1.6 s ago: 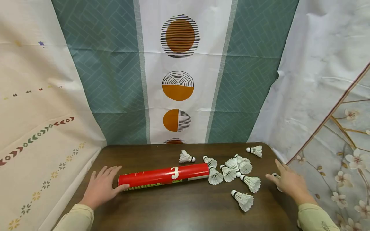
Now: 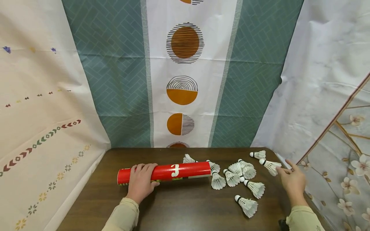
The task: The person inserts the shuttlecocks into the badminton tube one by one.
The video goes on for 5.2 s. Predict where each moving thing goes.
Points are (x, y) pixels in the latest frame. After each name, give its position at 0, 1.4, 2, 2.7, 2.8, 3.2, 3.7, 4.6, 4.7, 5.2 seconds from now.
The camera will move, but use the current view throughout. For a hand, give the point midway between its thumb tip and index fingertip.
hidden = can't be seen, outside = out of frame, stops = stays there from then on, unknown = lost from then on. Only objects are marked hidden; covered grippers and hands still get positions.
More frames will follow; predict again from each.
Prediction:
red badminton tube: (165, 173) (170, 170) (175, 171) (176, 172) (175, 172) (171, 171) (167, 171) stops
white feather shuttlecock: (247, 205) (247, 205) (247, 205) (247, 205) (247, 205) (247, 205) (247, 206) (248, 173) (247, 171) (239, 170)
left hand: (156, 175) (161, 173) (164, 174) (169, 174) (169, 174) (165, 174) (161, 173) stops
right hand: (281, 163) (217, 159) (219, 161) (220, 162) (220, 162) (228, 163) (247, 195) (251, 165) (251, 163) (243, 163)

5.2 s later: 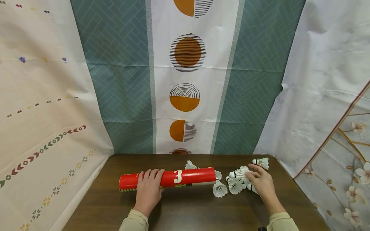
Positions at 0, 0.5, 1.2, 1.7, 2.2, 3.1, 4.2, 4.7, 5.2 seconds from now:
white feather shuttlecock: (240, 173) (233, 173) (223, 175) hidden hidden hidden hidden hidden hidden
white feather shuttlecock: (261, 162) (261, 162) (261, 162) (261, 162) (261, 162) (261, 162) (261, 164) (253, 164) (228, 165)
right hand: (245, 169) (236, 168) (224, 169) (218, 170) (216, 169) (223, 166) (262, 163) (256, 161) (233, 163)

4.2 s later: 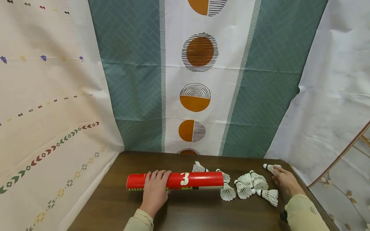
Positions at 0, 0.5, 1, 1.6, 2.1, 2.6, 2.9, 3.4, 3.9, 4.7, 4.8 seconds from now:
red badminton tube: (175, 181) (176, 181) (176, 180) (177, 180) (179, 181) (180, 183) stops
white feather shuttlecock: (272, 169) (264, 168) (238, 169) (227, 175) hidden hidden hidden hidden hidden hidden hidden
left hand: (168, 183) (169, 183) (169, 182) (171, 182) (172, 184) (173, 186) (174, 188) stops
right hand: (273, 167) (266, 166) (242, 166) (224, 174) (222, 174) (223, 174) (223, 176) (222, 176) (257, 178) (272, 185) (272, 182)

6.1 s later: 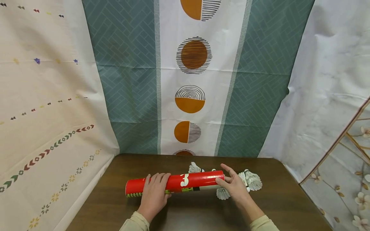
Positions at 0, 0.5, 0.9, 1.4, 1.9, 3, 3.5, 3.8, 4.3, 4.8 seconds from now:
white feather shuttlecock: (239, 188) (239, 188) (239, 188) (239, 188) (238, 186) (225, 174) hidden hidden hidden hidden
right hand: (217, 172) (216, 173) (215, 174) (228, 169) (239, 183) (228, 170) (222, 174) (218, 175) (219, 174) (226, 179)

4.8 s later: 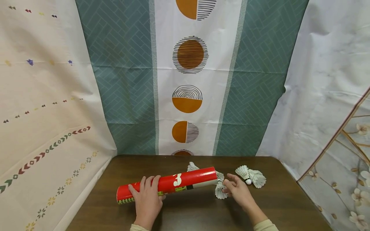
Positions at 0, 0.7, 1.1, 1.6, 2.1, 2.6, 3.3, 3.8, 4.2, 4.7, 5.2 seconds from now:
white feather shuttlecock: (221, 191) (224, 177) (222, 178) hidden hidden hidden hidden hidden hidden hidden hidden
white feather shuttlecock: (258, 180) (258, 180) (258, 180) (258, 180) (258, 180) (256, 180) (263, 168) (229, 177) (223, 180) hidden hidden
right hand: (224, 178) (230, 173) (222, 172) (219, 175) (239, 168) (264, 172) (270, 164) (234, 171) (222, 174) (215, 176) (222, 174)

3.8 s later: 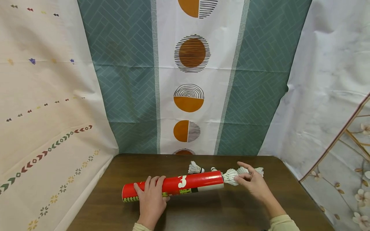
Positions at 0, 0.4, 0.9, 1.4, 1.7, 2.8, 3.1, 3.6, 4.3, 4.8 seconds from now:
white feather shuttlecock: (258, 171) (258, 171) (258, 171) (258, 171) (253, 172) (240, 166) (229, 170) (221, 175) hidden hidden
right hand: (235, 171) (223, 174) (217, 175) (224, 174) (253, 166) (249, 162) (236, 165) (223, 170) (215, 174) (220, 173)

